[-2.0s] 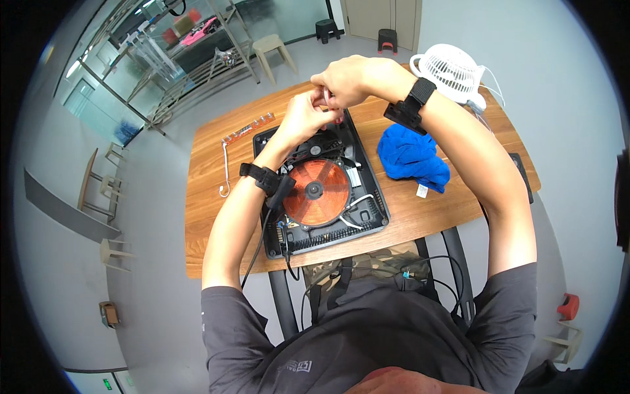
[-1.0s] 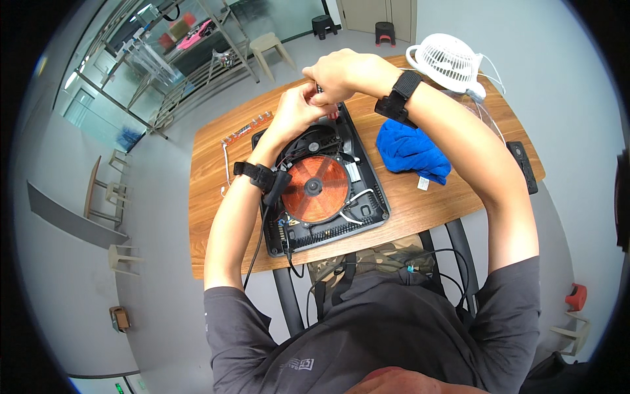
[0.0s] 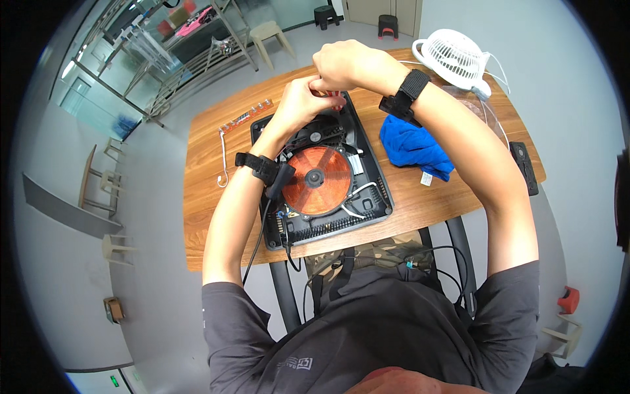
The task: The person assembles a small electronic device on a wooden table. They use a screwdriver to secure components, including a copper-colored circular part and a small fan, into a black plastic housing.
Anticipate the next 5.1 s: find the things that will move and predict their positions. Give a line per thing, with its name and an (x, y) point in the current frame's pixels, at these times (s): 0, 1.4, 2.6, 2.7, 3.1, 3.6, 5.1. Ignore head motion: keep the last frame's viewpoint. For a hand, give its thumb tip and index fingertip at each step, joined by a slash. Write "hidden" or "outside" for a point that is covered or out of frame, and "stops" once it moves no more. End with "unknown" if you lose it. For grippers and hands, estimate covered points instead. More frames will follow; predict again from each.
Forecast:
right hand: (315, 86)/(330, 73) (326, 92)/(335, 80) (318, 90)/(342, 86) (319, 90)/(343, 86) (320, 85)/(334, 78) (324, 88)/(324, 74) (322, 90)/(338, 84)

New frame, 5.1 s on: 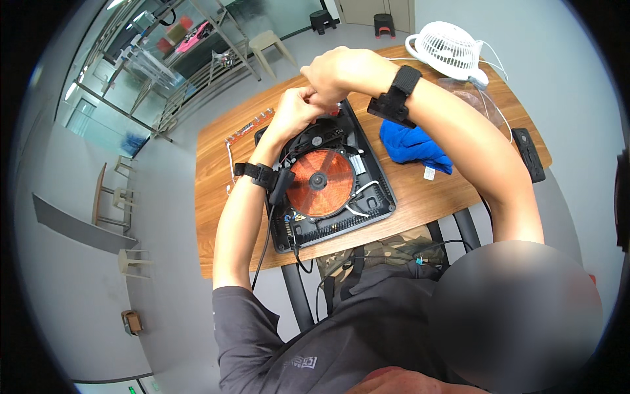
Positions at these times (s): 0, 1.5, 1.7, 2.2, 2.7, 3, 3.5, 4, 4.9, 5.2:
left hand: (335, 106)/(333, 105) (340, 102)/(338, 96) (337, 103)/(333, 98) (337, 104)/(334, 95) (336, 102)/(334, 93) (339, 101)/(336, 90) (332, 125)/(330, 111) (330, 141)/(327, 129) (332, 141)/(327, 128) (339, 110)/(334, 101)
right hand: (319, 94)/(333, 87) (325, 95)/(343, 82) (323, 93)/(333, 82) (317, 94)/(330, 85) (317, 93)/(332, 83) (323, 88)/(334, 77) (316, 91)/(330, 81) (325, 93)/(329, 78) (321, 97)/(316, 78) (325, 92)/(327, 79)

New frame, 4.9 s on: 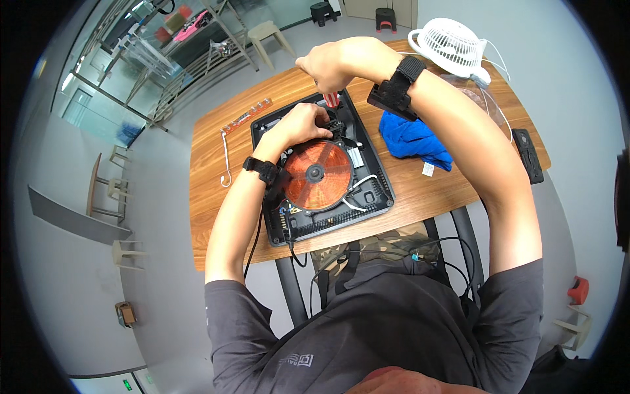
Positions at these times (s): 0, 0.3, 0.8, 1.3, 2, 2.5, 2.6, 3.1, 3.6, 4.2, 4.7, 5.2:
red and white screwdriver: (331, 97) (333, 92) (329, 92) (337, 91) (333, 93) (318, 81) (303, 91) (240, 122) (229, 131) (253, 99) (269, 98) (270, 101)
small metal screw: hidden hidden hidden hidden hidden hidden hidden hidden (254, 191) (252, 141) (280, 133) (282, 134)
left hand: (329, 134)/(325, 121) (338, 103)/(332, 94) (337, 98)/(333, 91) (343, 93)/(340, 84) (340, 98)/(338, 91) (325, 88)/(320, 81) (308, 97)/(304, 88) (227, 190)/(226, 184) (250, 194)/(251, 191) (250, 145)/(246, 146) (282, 137)/(280, 132) (281, 140)/(280, 136)
right hand: (319, 89)/(315, 70) (324, 84)/(327, 71) (311, 86)/(335, 76) (326, 82)/(343, 72) (320, 82)/(331, 76) (307, 77)/(320, 62) (288, 89)/(300, 69) (225, 119)/(241, 98) (214, 125)/(231, 105) (239, 90)/(255, 75) (253, 93)/(270, 71) (255, 97)/(272, 74)

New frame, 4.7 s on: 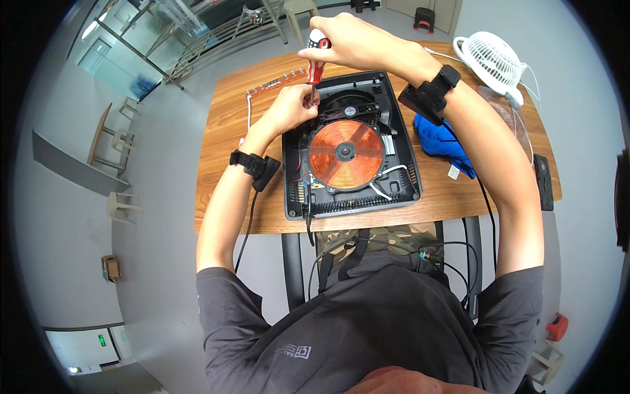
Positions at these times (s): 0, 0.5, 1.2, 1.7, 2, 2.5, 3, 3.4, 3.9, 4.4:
red and white screwdriver: (316, 65) (316, 68) (317, 71) (314, 75) (310, 77) stops
left hand: (314, 109)/(313, 104) (312, 111)/(311, 107) (317, 113)/(314, 110) (320, 113)/(317, 110) (320, 112)/(318, 111) (326, 110)/(321, 110) stops
right hand: (301, 56)/(321, 38) (302, 60)/(322, 42) (304, 64)/(322, 47) (297, 69)/(317, 49) (291, 71)/(310, 52) stops

